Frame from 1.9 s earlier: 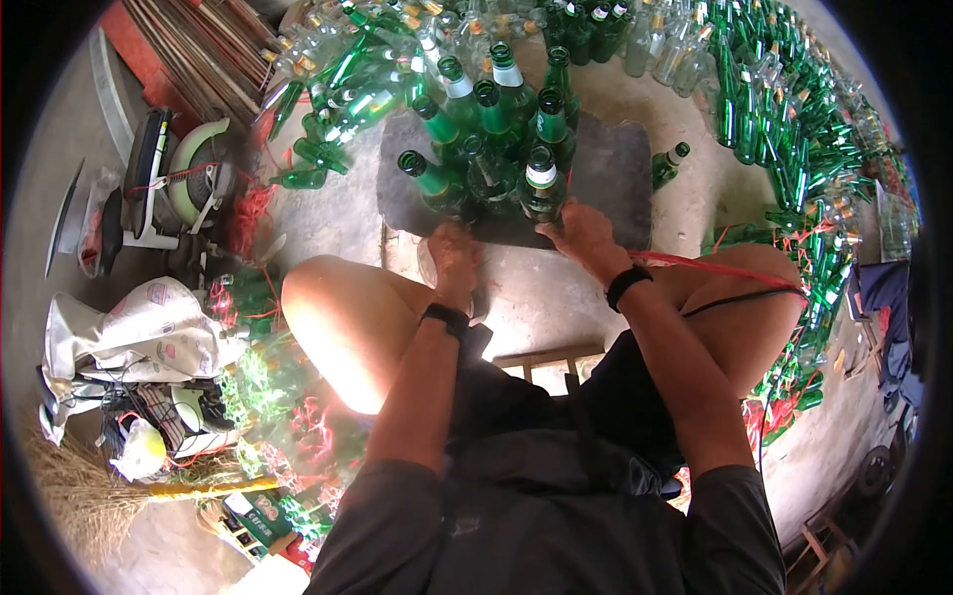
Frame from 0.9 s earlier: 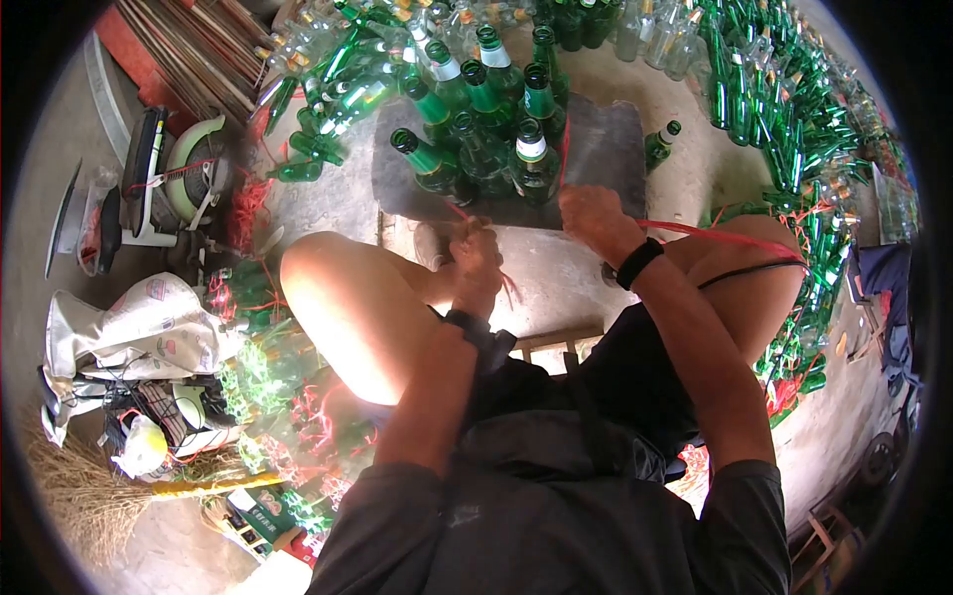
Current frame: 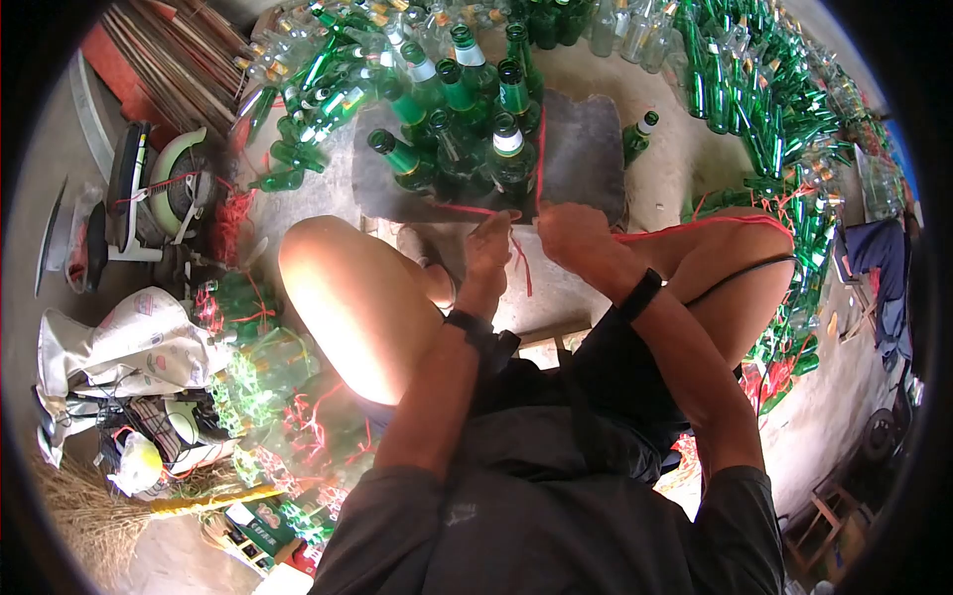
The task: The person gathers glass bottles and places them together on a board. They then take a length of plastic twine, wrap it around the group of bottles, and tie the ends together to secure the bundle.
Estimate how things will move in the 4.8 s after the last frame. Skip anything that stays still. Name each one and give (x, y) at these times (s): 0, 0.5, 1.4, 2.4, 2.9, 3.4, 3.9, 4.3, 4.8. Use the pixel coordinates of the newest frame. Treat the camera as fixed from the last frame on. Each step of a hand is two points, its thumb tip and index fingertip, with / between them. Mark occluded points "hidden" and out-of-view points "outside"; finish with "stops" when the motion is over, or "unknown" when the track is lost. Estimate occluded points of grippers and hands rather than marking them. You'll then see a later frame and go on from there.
red plastic twine: (539, 196) (531, 216) (531, 205) (531, 202) (534, 198) (537, 197) (533, 204) stops
left hand: (507, 216)/(517, 217) (519, 207)/(533, 211) (528, 209)/(537, 213) (531, 210)/(531, 203) (534, 207)/(532, 209) (532, 205)/(518, 214) (534, 214)/(515, 220) (535, 206)/(523, 213) (533, 207)/(529, 214)
right hand: (552, 227)/(553, 225) (531, 266)/(546, 270) (530, 236)/(524, 224) (556, 197)/(562, 218) (548, 178)/(545, 195) (536, 190)/(532, 195) (540, 212)/(538, 220) (550, 215)/(553, 221) (595, 194)/(596, 187)

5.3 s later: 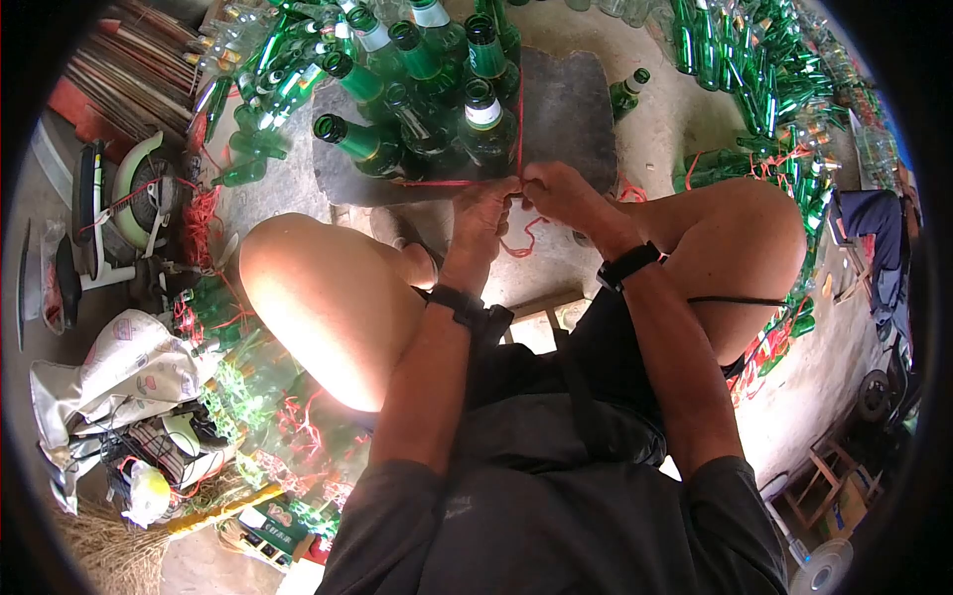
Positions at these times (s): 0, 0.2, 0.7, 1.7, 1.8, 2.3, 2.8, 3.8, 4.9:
red plastic twine: (520, 177) (520, 176) (511, 161) stops
left hand: (518, 180)/(507, 192) (517, 180)/(506, 191) (497, 176)/(493, 181) (498, 174)/(495, 176) (497, 174)/(496, 176) (494, 179)/(495, 183) (475, 178)/(446, 171) (466, 180)/(460, 176) (491, 175)/(490, 175)
right hand: (528, 186)/(527, 186) (531, 178)/(532, 186) (531, 149)/(530, 161) (528, 145)/(536, 152) (529, 148)/(536, 156) (529, 150)/(533, 156) (528, 151)/(536, 155) (528, 156)/(537, 164) (529, 155)/(530, 161)

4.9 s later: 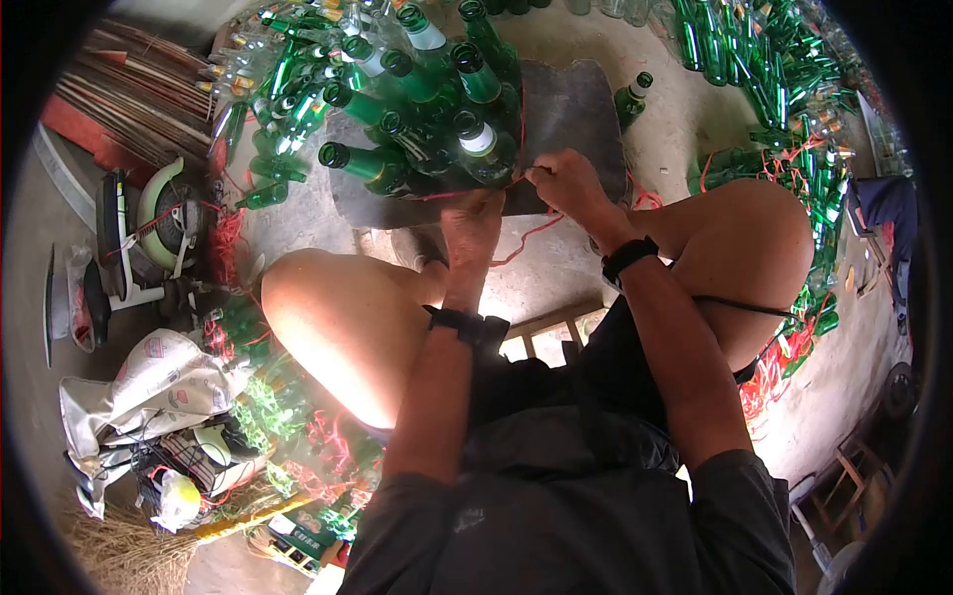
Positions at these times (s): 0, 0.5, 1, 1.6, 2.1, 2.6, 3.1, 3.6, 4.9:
left hand: (500, 195)/(499, 194) (498, 194)/(500, 193) (502, 201)/(508, 201) (524, 199)/(525, 204) (518, 200)/(526, 206) (518, 200)/(525, 208) (508, 200)/(522, 204) (511, 198)/(510, 204) (508, 204)/(508, 196)
right hand: (535, 173)/(537, 178) (534, 174)/(538, 179) (540, 192)/(541, 199) (530, 216)/(537, 227) (533, 180)/(537, 187) (516, 188)/(516, 196) stops

